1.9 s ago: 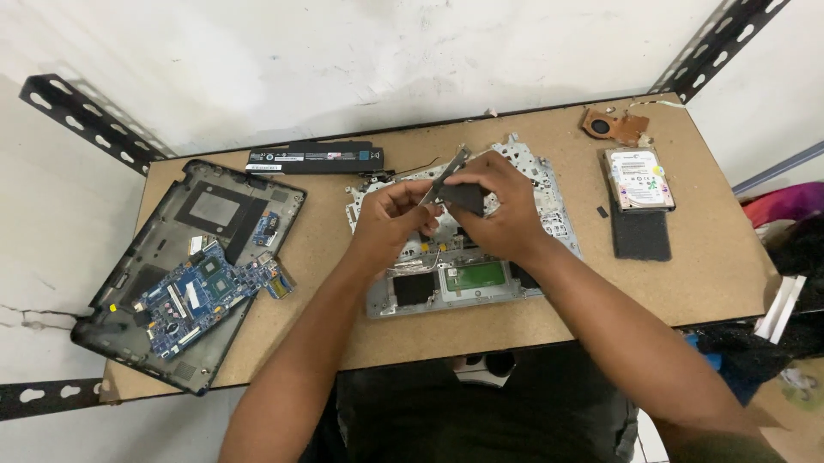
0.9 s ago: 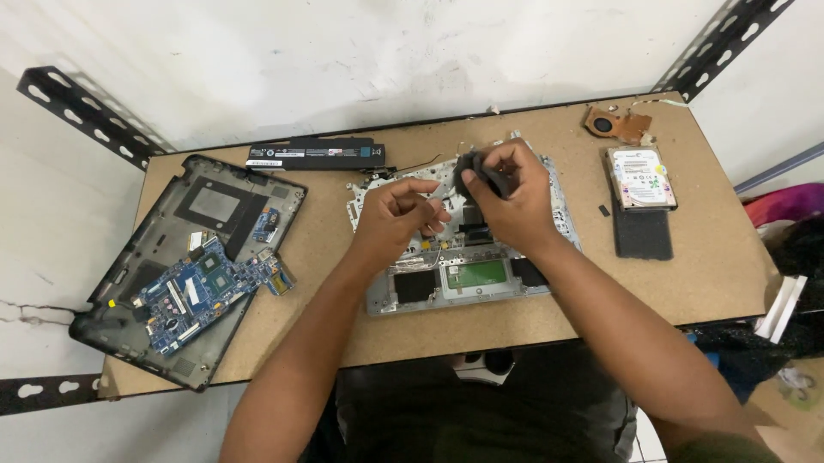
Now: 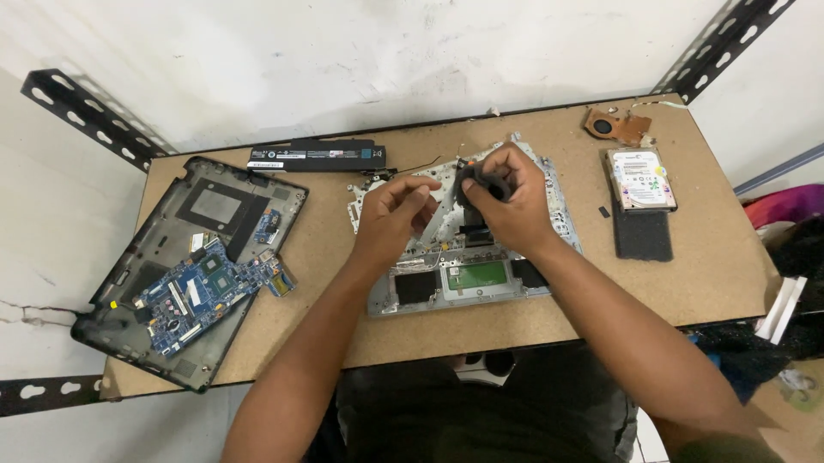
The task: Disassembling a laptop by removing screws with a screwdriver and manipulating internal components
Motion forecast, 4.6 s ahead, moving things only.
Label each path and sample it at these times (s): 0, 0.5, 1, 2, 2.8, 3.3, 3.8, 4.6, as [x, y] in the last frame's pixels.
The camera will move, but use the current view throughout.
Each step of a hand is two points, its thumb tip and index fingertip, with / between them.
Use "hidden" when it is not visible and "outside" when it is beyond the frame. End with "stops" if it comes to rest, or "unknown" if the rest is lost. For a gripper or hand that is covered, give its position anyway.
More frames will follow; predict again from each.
silver metal bracket: [439, 215] [438, 229] [440, 229] [438, 229] [436, 230] [430, 228] [417, 191] [421, 193]
dark gray cleaning cloth: [480, 184] [470, 195] [472, 193] [471, 193] [469, 189] [481, 175] [457, 197] [466, 197]
left hand: [423, 190]/[439, 186] [442, 208]/[443, 205] [438, 212]/[441, 211] [437, 216]/[442, 214] [436, 217]/[439, 217] [434, 202]/[435, 198] [428, 198]/[419, 190] [431, 200]/[418, 195]
right hand: [469, 181]/[487, 176] [461, 193]/[473, 188] [457, 190]/[475, 184] [457, 190]/[475, 182] [447, 194]/[461, 174] [467, 169]/[474, 158] [437, 198]/[442, 175] [446, 200]/[444, 180]

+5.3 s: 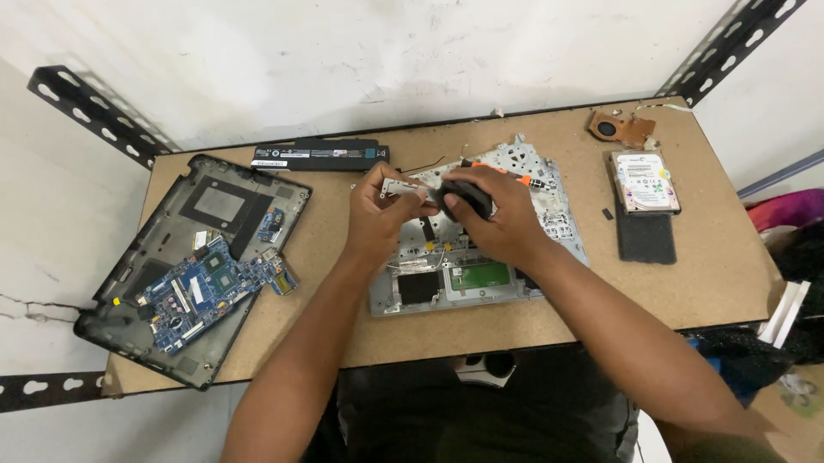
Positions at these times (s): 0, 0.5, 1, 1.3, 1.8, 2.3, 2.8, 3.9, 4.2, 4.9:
silver metal bracket: [418, 192] [422, 192] [426, 190] [423, 189] [432, 192] [435, 182] stops
dark gray cleaning cloth: [465, 197] [474, 194] [495, 173] [484, 178] [494, 177] [496, 173] [504, 164] [479, 184] [480, 188] [488, 174]
left hand: [424, 194]/[409, 192] [428, 196]/[409, 191] [423, 191]/[403, 190] [421, 190]/[401, 187] [428, 192]/[409, 191] [425, 182]/[417, 190] [406, 170]/[423, 179] [415, 174]/[431, 189] [418, 176]/[432, 190] [411, 172]/[427, 182]
right hand: [450, 191]/[444, 173] [458, 189]/[454, 175] [483, 165]/[488, 148] [464, 178]/[468, 154] [477, 167]/[477, 157] [476, 166]/[479, 157] [495, 154]/[502, 137] [458, 187]/[468, 170] [462, 191]/[467, 174] [468, 171]/[478, 153]

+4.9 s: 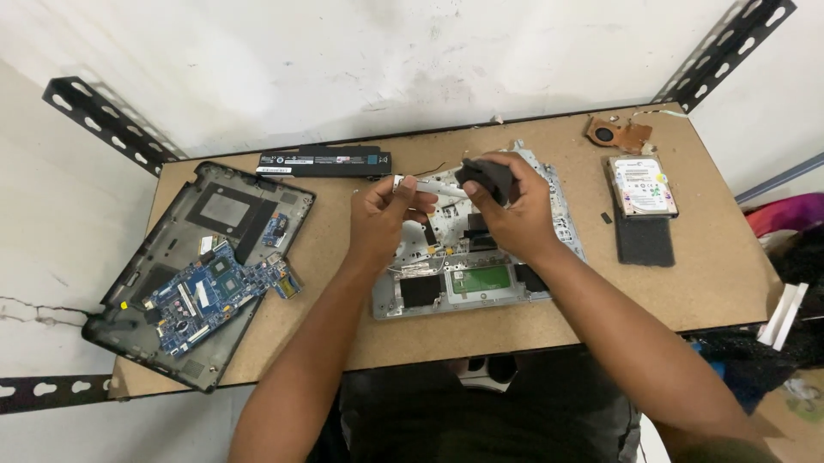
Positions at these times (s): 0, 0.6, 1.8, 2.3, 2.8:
dark gray cleaning cloth: [487, 179] [487, 175] [472, 198] [485, 183] [482, 183]
left hand: [412, 177]/[428, 187] [419, 179]/[428, 182] [448, 207]/[451, 217] [435, 199]/[430, 208] [431, 196]/[431, 186]
right hand: [467, 175]/[476, 159] [466, 181]/[474, 168] [453, 201]/[454, 184] [468, 179]/[473, 166] [461, 183]/[471, 172]

